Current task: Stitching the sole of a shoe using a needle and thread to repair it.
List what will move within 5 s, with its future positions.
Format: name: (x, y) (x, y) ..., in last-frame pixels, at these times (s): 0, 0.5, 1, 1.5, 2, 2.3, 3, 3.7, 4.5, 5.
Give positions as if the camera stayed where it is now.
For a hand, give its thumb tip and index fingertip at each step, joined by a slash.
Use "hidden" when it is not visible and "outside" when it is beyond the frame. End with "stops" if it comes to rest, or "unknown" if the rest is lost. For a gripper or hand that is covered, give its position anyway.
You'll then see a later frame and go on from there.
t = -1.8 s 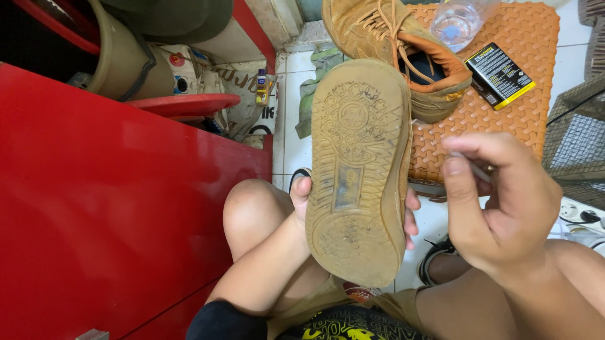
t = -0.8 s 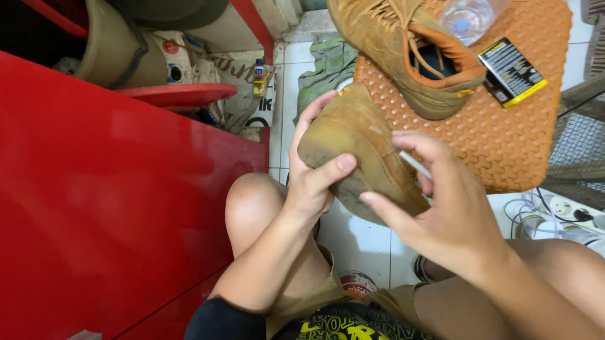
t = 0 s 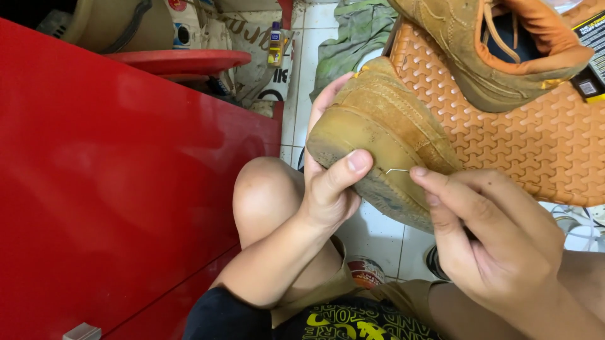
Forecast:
thin metal hook pick: (406, 171) (401, 171) (403, 168) (401, 167) (403, 167) (403, 168) (399, 182) (397, 182) stops
right hand: (433, 185)/(421, 172) (430, 185)/(415, 172) (430, 183)/(417, 170) (429, 182)/(416, 169) (429, 182)/(416, 169) (429, 182)/(418, 171) (424, 189)/(413, 181) (425, 187)/(412, 181) (423, 184)/(408, 181) (420, 188)/(407, 183)

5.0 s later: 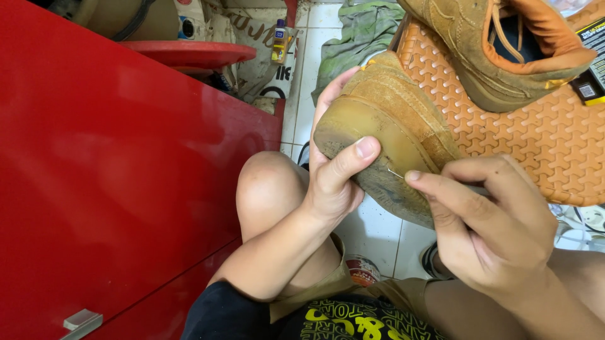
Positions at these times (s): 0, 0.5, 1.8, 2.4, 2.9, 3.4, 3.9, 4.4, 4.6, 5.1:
thin metal hook pick: (402, 177) (404, 175) (411, 165) (406, 173) (407, 170) (412, 165) stops
left hand: (369, 144)/(355, 73) (370, 144)/(356, 73) (358, 131)/(358, 74) (363, 137)/(369, 78) stops
right hand: (427, 180)/(415, 175) (430, 179)/(420, 173) (439, 176)/(425, 168) (437, 188)/(424, 172) (436, 183)/(423, 171) (441, 181)/(428, 168) stops

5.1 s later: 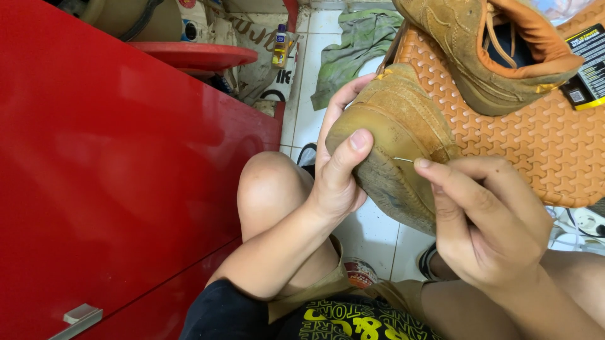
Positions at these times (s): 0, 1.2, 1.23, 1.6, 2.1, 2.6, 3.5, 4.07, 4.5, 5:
thin metal hook pick: (409, 161) (412, 160) (412, 160) (408, 163) (407, 168) (407, 167) (407, 156) (405, 159) (426, 150) (412, 156)
left hand: (364, 138)/(369, 81) (367, 138)/(369, 81) (367, 138)/(369, 82) (366, 139)/(368, 81) (366, 138)/(367, 81) (367, 130)/(361, 81) (371, 119)/(358, 81) stops
right hand: (440, 176)/(426, 164) (442, 176)/(430, 163) (443, 176)/(429, 163) (437, 179)/(427, 167) (438, 182)/(425, 168) (438, 179)/(426, 167) (444, 165)/(419, 157) (441, 165)/(415, 161) (460, 159)/(435, 155) (451, 161)/(423, 156)

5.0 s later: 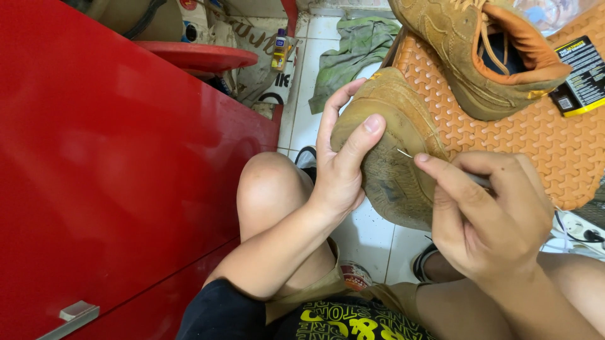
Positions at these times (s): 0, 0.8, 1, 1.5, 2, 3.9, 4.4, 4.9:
tan suede sneaker: (393, 145) (411, 163) (415, 204) (414, 224) (433, 228) (261, 112) (249, 102) (224, 115)
thin metal hook pick: (411, 157) (468, 218) (537, 193) (519, 228) outside (454, 170) (454, 170) hidden
left hand: (376, 121)/(362, 85) (382, 147)/(398, 84) (345, 165)/(422, 93) (329, 132)/(424, 104) (375, 152)/(444, 154) (182, 90)/(275, 69) (178, 87)/(258, 60) (167, 105)/(230, 72)
right hand: (449, 161)/(423, 157) (420, 205)/(423, 195) (471, 181)/(494, 185) (435, 236)/(479, 170) (517, 251)/(569, 178) unknown

